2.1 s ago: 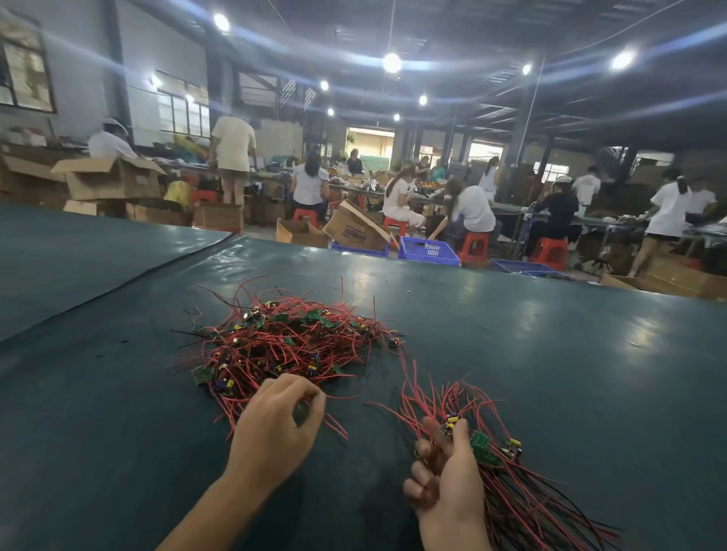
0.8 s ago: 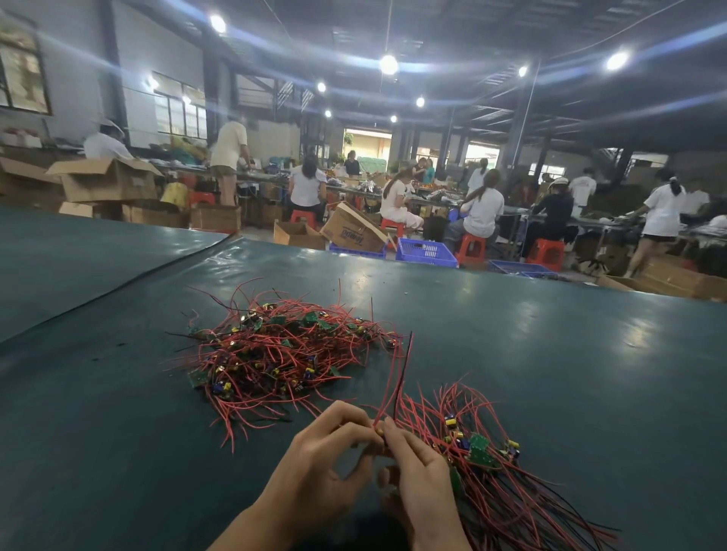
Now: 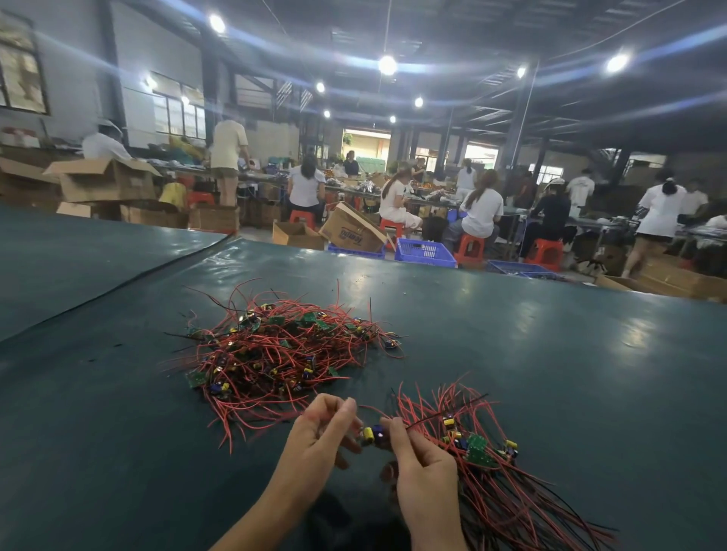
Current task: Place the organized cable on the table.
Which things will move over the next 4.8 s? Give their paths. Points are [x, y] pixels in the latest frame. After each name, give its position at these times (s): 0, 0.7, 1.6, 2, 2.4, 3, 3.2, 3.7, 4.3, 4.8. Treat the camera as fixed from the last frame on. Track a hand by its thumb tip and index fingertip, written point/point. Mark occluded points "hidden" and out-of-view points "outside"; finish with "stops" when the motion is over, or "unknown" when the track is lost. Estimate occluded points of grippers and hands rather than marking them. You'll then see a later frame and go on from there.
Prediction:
small circuit board with red and black wires: [373, 434] [366, 440] [358, 436] [353, 405] [326, 387] [371, 442] [369, 432] [373, 431] [365, 428] [373, 428]
left hand: [354, 401]/[355, 420] [374, 417]/[363, 467] [378, 413]/[357, 464] [359, 404]/[365, 428] [326, 382]/[344, 407] [377, 426]/[389, 455] [382, 458]/[389, 461] [373, 415]/[383, 453] [366, 408]/[374, 455] [377, 409]/[378, 460]
right hand: [391, 416]/[371, 420] [418, 410]/[400, 414] [442, 407]/[416, 413] [450, 405]/[419, 407] [482, 411]/[419, 404] [373, 427]/[361, 430] [381, 420]/[367, 424] [388, 419]/[376, 420] [462, 403]/[444, 408] [408, 407]/[395, 410]

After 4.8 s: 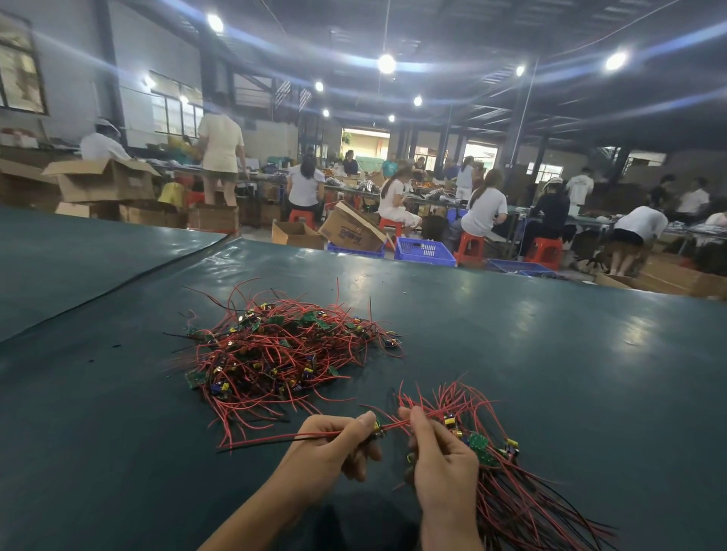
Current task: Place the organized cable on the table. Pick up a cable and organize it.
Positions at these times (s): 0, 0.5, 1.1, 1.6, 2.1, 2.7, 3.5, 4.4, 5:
small circuit board with red and black wires: [374, 427] [356, 421] [432, 427] [467, 440] hidden hidden hidden hidden hidden
small circuit board with red and black wires: hidden hidden hidden hidden [286, 391] [370, 457] [377, 440] [361, 426] [368, 443]
left hand: [379, 408]/[380, 459] [354, 399]/[364, 444] [341, 388]/[354, 434] [281, 408]/[271, 375] [289, 398]/[293, 388] [381, 447]/[393, 432] [365, 426]/[377, 431] [346, 397]/[362, 419] [381, 427]/[376, 460]
right hand: [409, 406]/[396, 409] [417, 405]/[388, 416] [440, 414]/[412, 428] [443, 426]/[435, 421] [427, 420]/[419, 417] [386, 416]/[352, 439] [411, 408]/[394, 450] [382, 420]/[375, 426] [413, 410]/[404, 414]

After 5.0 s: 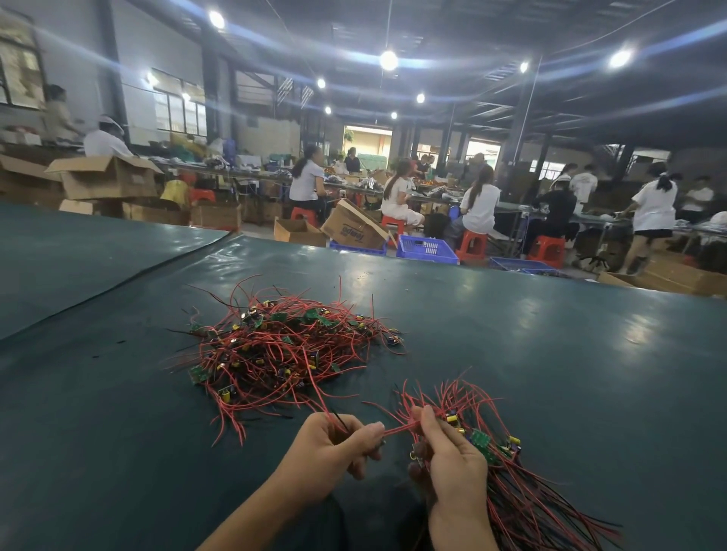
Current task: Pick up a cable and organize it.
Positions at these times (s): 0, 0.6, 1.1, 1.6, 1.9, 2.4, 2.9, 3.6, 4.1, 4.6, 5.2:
small circuit board with red and black wires: [370, 439] [371, 437] [367, 440] [335, 391] [362, 425] [373, 431] [371, 420] [373, 438] [367, 418] [370, 430] [377, 436]
left hand: [383, 423]/[378, 456] [384, 420]/[380, 458] [381, 426]/[367, 461] [331, 379]/[348, 403] [367, 397]/[380, 435] [373, 409]/[386, 449] [374, 402]/[392, 447] [385, 427]/[364, 471] [379, 405]/[370, 458] [378, 419]/[367, 463] [380, 415]/[359, 468]
right hand: [415, 406]/[407, 410] [382, 412]/[363, 434] [462, 402]/[440, 409] [499, 398]/[447, 390] [402, 405]/[369, 426] [378, 414]/[375, 425] [376, 418]/[371, 425] [436, 404]/[438, 418] [388, 405]/[372, 430] [439, 399]/[423, 404] [383, 412]/[355, 470]

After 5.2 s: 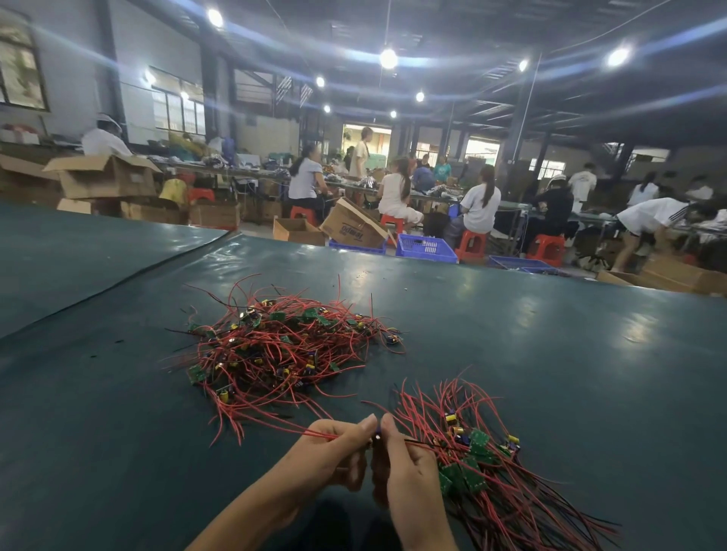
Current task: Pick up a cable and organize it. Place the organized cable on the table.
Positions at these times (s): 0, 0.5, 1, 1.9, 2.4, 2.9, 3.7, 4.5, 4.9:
small circuit board with red and black wires: [376, 435] [454, 429] hidden hidden hidden hidden hidden hidden hidden
small circuit board with red and black wires: hidden hidden [288, 398] [373, 444] [370, 465] [364, 428] [370, 437] [359, 425] [372, 440]
left hand: [379, 414]/[358, 468] [318, 384]/[321, 395] [298, 397]/[304, 386] [376, 430]/[386, 421] [377, 422]/[375, 465] [353, 401]/[361, 412] [375, 414]/[378, 444] [364, 406]/[363, 449] [381, 418]/[372, 454]
right hand: [382, 411]/[353, 470] [461, 422]/[419, 413] [461, 418]/[416, 412] [381, 425]/[362, 430] [388, 419]/[370, 459] [379, 417]/[360, 446] [381, 415]/[365, 437] [443, 404]/[420, 415] [378, 416]/[362, 452]

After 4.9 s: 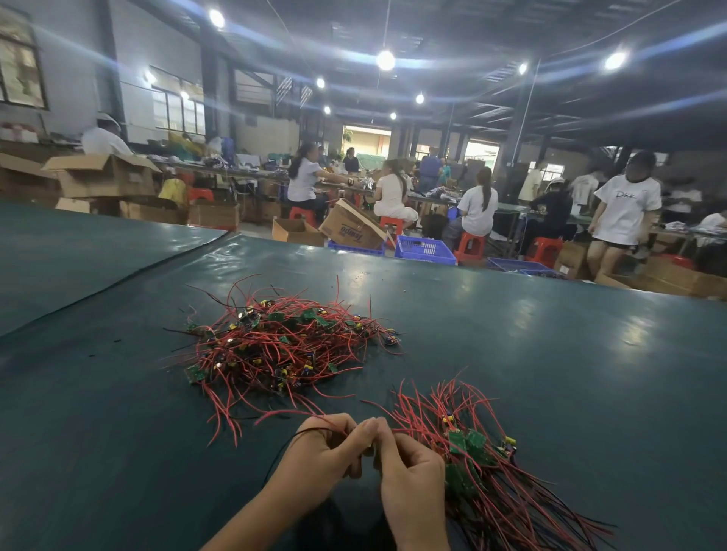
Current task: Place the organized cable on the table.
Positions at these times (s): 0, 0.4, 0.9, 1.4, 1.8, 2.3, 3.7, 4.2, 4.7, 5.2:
small circuit board with red and black wires: [369, 441] [370, 441] [353, 407] [326, 388] [378, 455] [371, 428] [376, 428] [367, 427] stops
left hand: [378, 420]/[369, 455] [378, 418]/[370, 457] [358, 401]/[357, 413] [328, 378]/[332, 389] [389, 435]/[370, 468] [372, 417]/[373, 454] [367, 411]/[391, 449] [379, 420]/[367, 466] [379, 417]/[361, 469] [378, 417]/[369, 468]
right hand: [376, 418]/[359, 454] [452, 407]/[429, 418] [457, 401]/[430, 407] [441, 404]/[411, 415] [386, 415]/[363, 436] [386, 415]/[372, 425] [396, 414]/[372, 415] [396, 413]/[380, 408] [450, 406]/[439, 403] [383, 413]/[369, 428]

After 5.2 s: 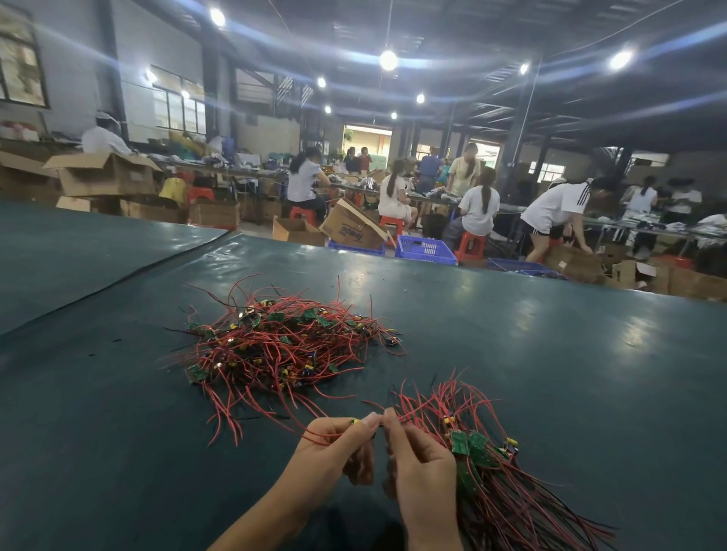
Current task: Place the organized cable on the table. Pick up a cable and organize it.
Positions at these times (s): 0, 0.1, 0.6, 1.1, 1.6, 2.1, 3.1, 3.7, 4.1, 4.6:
small circuit board with red and black wires: [363, 425] [363, 427] [362, 425] [364, 431] [412, 418] [456, 441] stops
small circuit board with red and black wires: hidden hidden hidden hidden hidden hidden [266, 399] [271, 394] [304, 404] [358, 415]
left hand: [379, 417]/[371, 469] [380, 421]/[370, 469] [377, 419]/[357, 470] [387, 423]/[371, 470] [374, 431]/[362, 429] [306, 416]/[290, 367] [276, 404]/[278, 406] [267, 398]/[281, 397] [319, 414]/[330, 425] [372, 439]/[366, 467]
right hand: [384, 414]/[370, 428] [381, 415]/[369, 432] [451, 403]/[440, 406] [392, 413]/[382, 461] [431, 412]/[390, 450] [440, 416]/[406, 416] [433, 415]/[395, 420] [429, 412]/[391, 420] [411, 413]/[383, 424] [377, 440]/[363, 430]

